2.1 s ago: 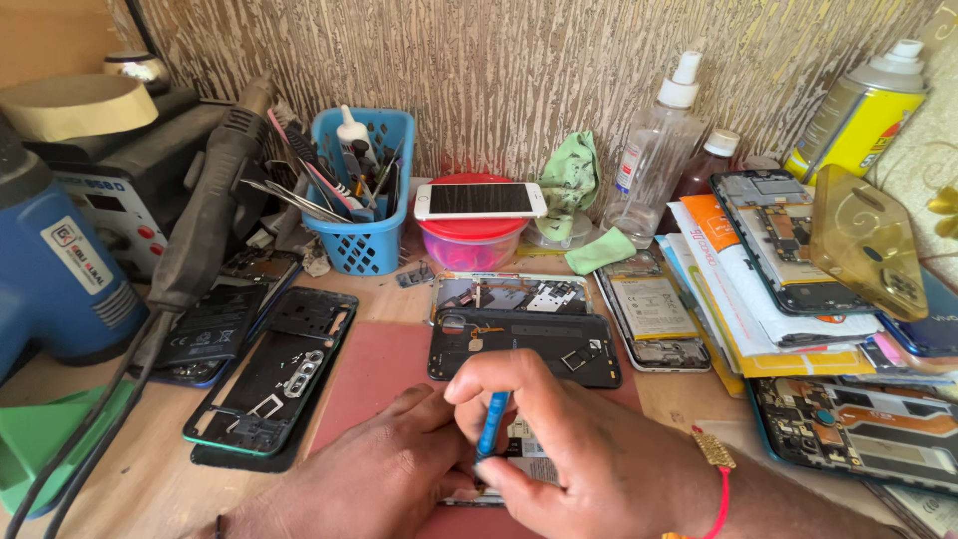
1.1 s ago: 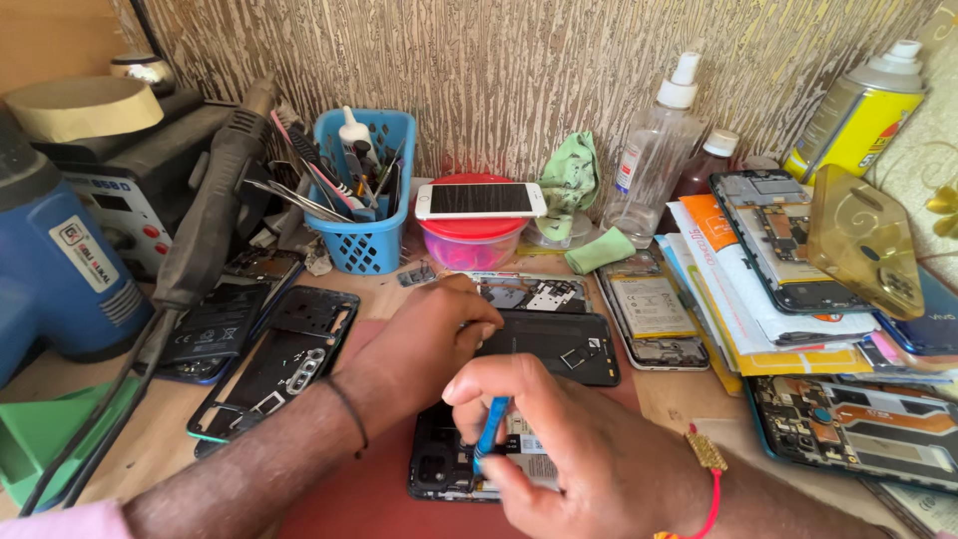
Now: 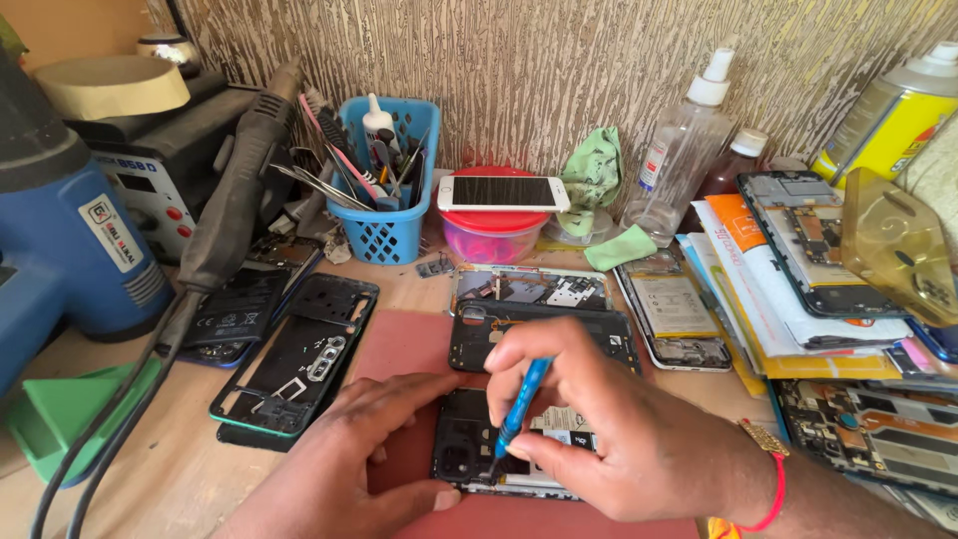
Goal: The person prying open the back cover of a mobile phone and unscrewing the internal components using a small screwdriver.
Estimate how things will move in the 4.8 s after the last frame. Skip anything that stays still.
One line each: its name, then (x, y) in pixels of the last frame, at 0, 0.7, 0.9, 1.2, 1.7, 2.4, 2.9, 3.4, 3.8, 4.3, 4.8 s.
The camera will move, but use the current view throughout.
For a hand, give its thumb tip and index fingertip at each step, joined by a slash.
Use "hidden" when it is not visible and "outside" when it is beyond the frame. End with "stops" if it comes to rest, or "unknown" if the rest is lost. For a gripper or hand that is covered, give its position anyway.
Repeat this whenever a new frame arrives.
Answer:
small blue screwdriver: (519, 409) (487, 402) (464, 404) (441, 426) (439, 414) (444, 414) (440, 419) (441, 432) (438, 460) (441, 419) (442, 404)
left hand: (443, 508)/(461, 377) (417, 509)/(459, 394) (418, 505)/(461, 405) (413, 508)/(451, 407) (429, 507)/(427, 386) (433, 505)/(429, 390) (405, 462)/(428, 417) (443, 392)/(446, 393) (505, 322)/(491, 314) (400, 359)/(393, 361) (395, 478)/(414, 451)
right hand: (517, 451)/(495, 366) (481, 456)/(466, 360) (461, 450)/(443, 358) (451, 470)/(410, 374) (441, 459)/(398, 375) (447, 454)/(406, 372) (449, 469)/(407, 386) (437, 472)/(407, 402) (416, 490)/(392, 425) (442, 457)/(403, 376) (430, 459)/(406, 366)

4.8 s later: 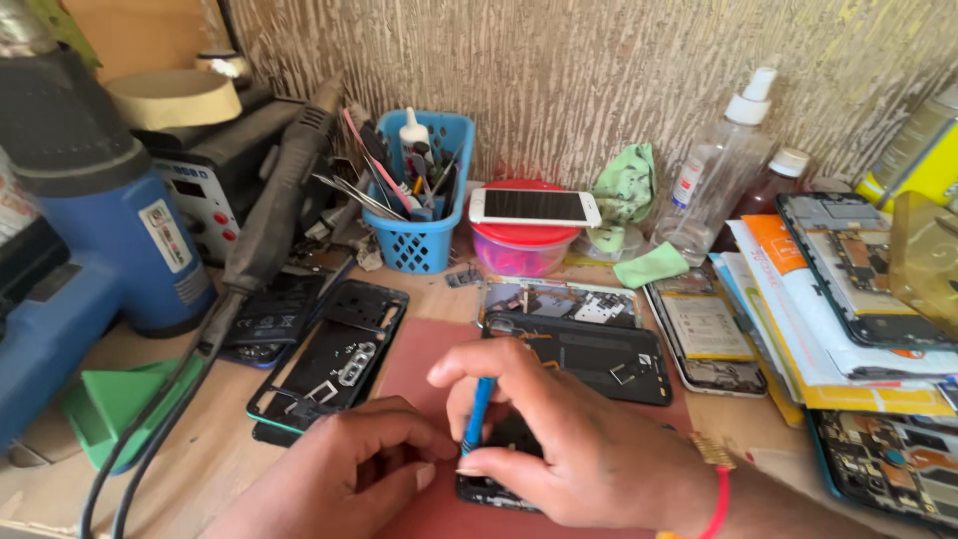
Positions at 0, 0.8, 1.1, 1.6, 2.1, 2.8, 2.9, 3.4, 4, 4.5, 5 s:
small blue screwdriver: (477, 415) (492, 386) (484, 394) (482, 395) (487, 386) (494, 380) (498, 375) (521, 381) (522, 387) (514, 385) (513, 385)
left hand: (423, 485)/(442, 459) (442, 490)/(451, 458) (447, 489)/(452, 457) (444, 490)/(449, 458) (447, 487)/(451, 457) (446, 485)/(447, 458) (445, 485)/(446, 458) (446, 486)/(449, 459) (446, 485)/(449, 461) (454, 491)/(446, 461) (464, 501)/(449, 459)
right hand: (462, 469)/(444, 375) (496, 435)/(459, 342) (478, 436)/(448, 342) (484, 435)/(454, 348) (490, 430)/(455, 336) (483, 431)/(466, 329) (472, 432)/(473, 328) (510, 434)/(494, 336) (521, 438)/(491, 345) (499, 436)/(485, 347) (506, 429)/(491, 351)

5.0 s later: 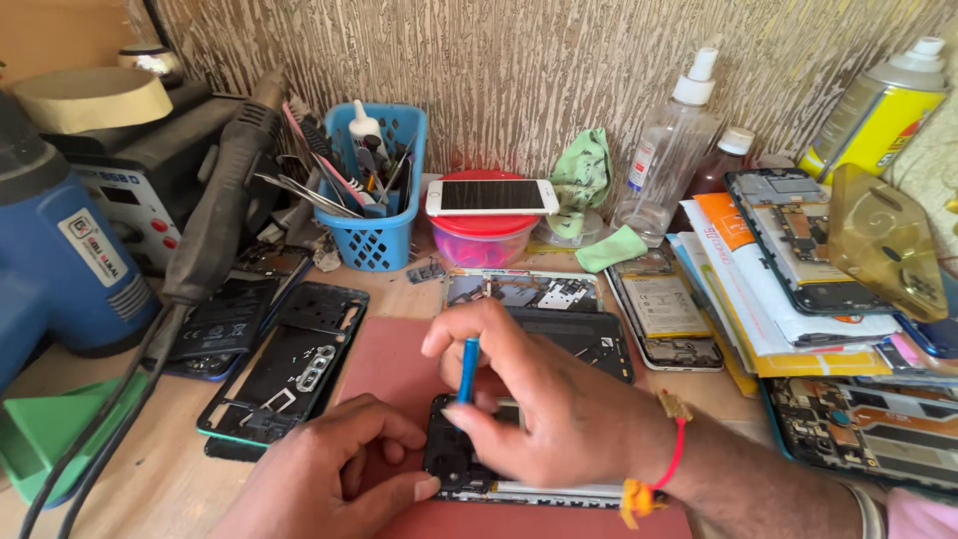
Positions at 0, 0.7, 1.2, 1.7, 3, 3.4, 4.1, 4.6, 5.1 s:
small blue screwdriver: (467, 376) (477, 366) (470, 369) (482, 347) (445, 336) stops
right hand: (462, 420)/(443, 343) (467, 419)/(451, 332) (457, 412)/(445, 332) (471, 398)/(462, 309) (424, 401)/(417, 306) (438, 392)/(403, 309) (444, 385)/(416, 304) (434, 388)/(403, 307) (436, 383)/(413, 294)

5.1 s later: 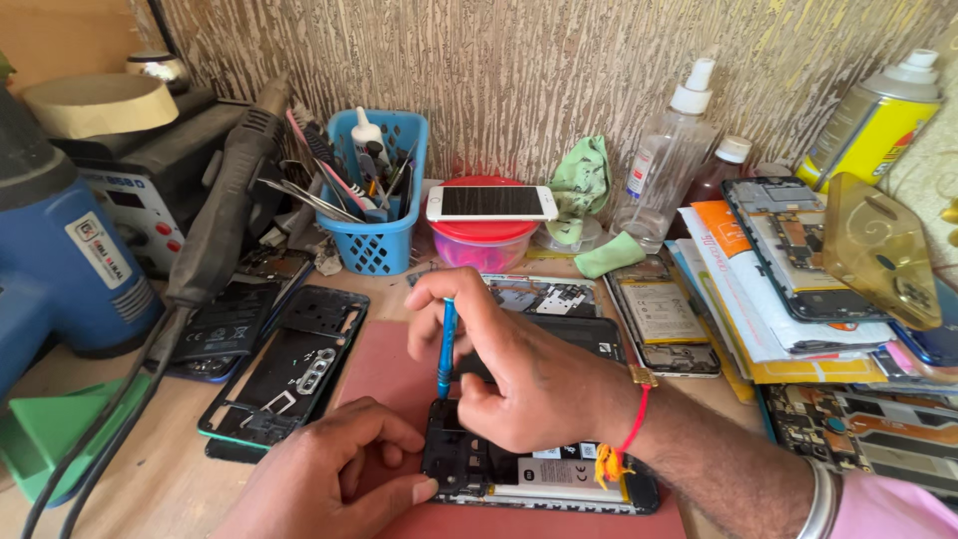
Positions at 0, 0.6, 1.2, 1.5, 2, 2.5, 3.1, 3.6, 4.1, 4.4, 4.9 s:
small blue screwdriver: (446, 347) (460, 330) (442, 337) (440, 333) (446, 324) (451, 325) (446, 327) (451, 331) (458, 327) (520, 332) (566, 417)
left hand: (425, 496)/(408, 458) (425, 496)/(407, 461) (423, 498)/(406, 457) (427, 494)/(408, 454) (420, 497)/(403, 459) (423, 497)/(406, 456) (422, 498)/(405, 459) (426, 494)/(406, 455) (463, 532)/(433, 378) (461, 530)/(467, 389) (476, 525)/(494, 385)
right hand: (435, 387)/(412, 299) (458, 370)/(442, 288) (416, 391)/(406, 293) (440, 384)/(412, 296) (430, 370)/(424, 285) (439, 374)/(427, 288) (422, 381)/(424, 284) (434, 386)/(415, 295) (442, 370)/(424, 287) (498, 365)/(478, 278) (553, 424)/(546, 428)

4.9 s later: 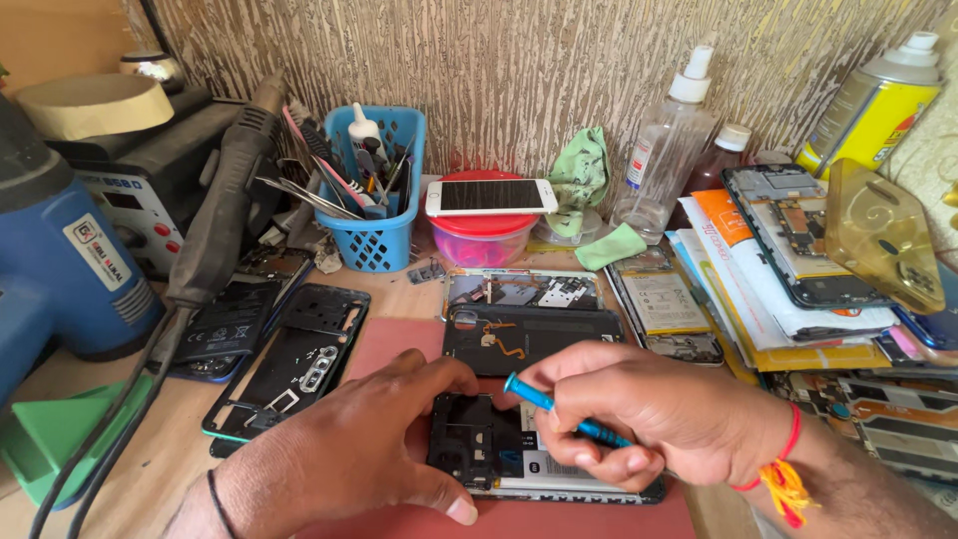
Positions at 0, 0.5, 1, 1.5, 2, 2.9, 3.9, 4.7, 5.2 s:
small blue screwdriver: (566, 412) (567, 410) (551, 424) (526, 467) (502, 460) (508, 452) (639, 302) hidden hidden
opened phone with exposed battery: (536, 451) (537, 454) (530, 449) (514, 455) (519, 464) (520, 464) (543, 445) stops
black plastic motherboard cover: (464, 440) (464, 440) (464, 440) (461, 444) (458, 442) (456, 438) (533, 325) (552, 343) (552, 343)
left hand: (477, 523)/(492, 382) (466, 527)/(477, 400) (458, 522)/(464, 398) (459, 515)/(461, 401) (452, 524)/(467, 389) (460, 517)/(473, 396) (547, 393)/(536, 313) (426, 428)/(429, 414) (420, 417)/(427, 404)
right hand: (552, 419)/(546, 423) (548, 428)/(538, 431) (508, 479)/(516, 415) (508, 501)/(513, 476) (521, 471)/(516, 450) (530, 462)/(505, 439) (604, 309)/(606, 292) (510, 538)/(487, 517) (495, 523)/(536, 514)

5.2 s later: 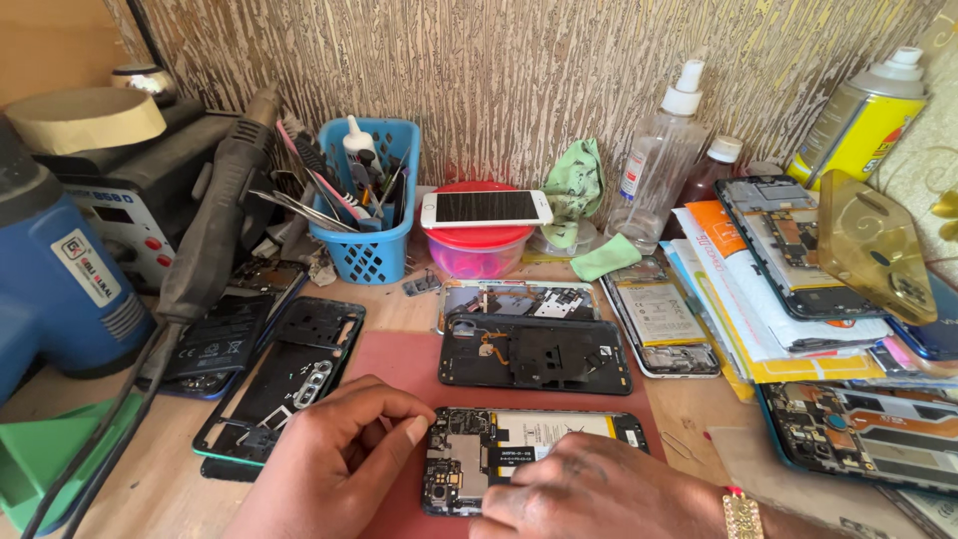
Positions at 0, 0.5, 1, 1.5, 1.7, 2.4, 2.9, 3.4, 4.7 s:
small blue screwdriver: hidden (516, 397) (567, 331) (616, 329) (620, 319) (452, 134) (381, 192) stops
opened phone with exposed battery: (531, 454) (531, 454) (531, 454) (531, 454) (531, 454) (531, 454) (531, 454) (531, 454) (513, 325)
left hand: (415, 432)/(422, 419) (419, 435)/(426, 423) (416, 436)/(421, 426) (416, 438)/(421, 426) (419, 435)/(423, 429) (421, 436)/(422, 425) (424, 431)/(426, 422) (455, 502)/(431, 384) (492, 333)/(497, 261)
right hand: outside/(533, 530) (535, 420)/(531, 395) (547, 346)/(549, 329) (591, 350)/(597, 330) (593, 340)/(603, 324) (443, 119)/(444, 86) (397, 179)/(397, 150) (430, 318)/(429, 312) (538, 375)/(515, 318)

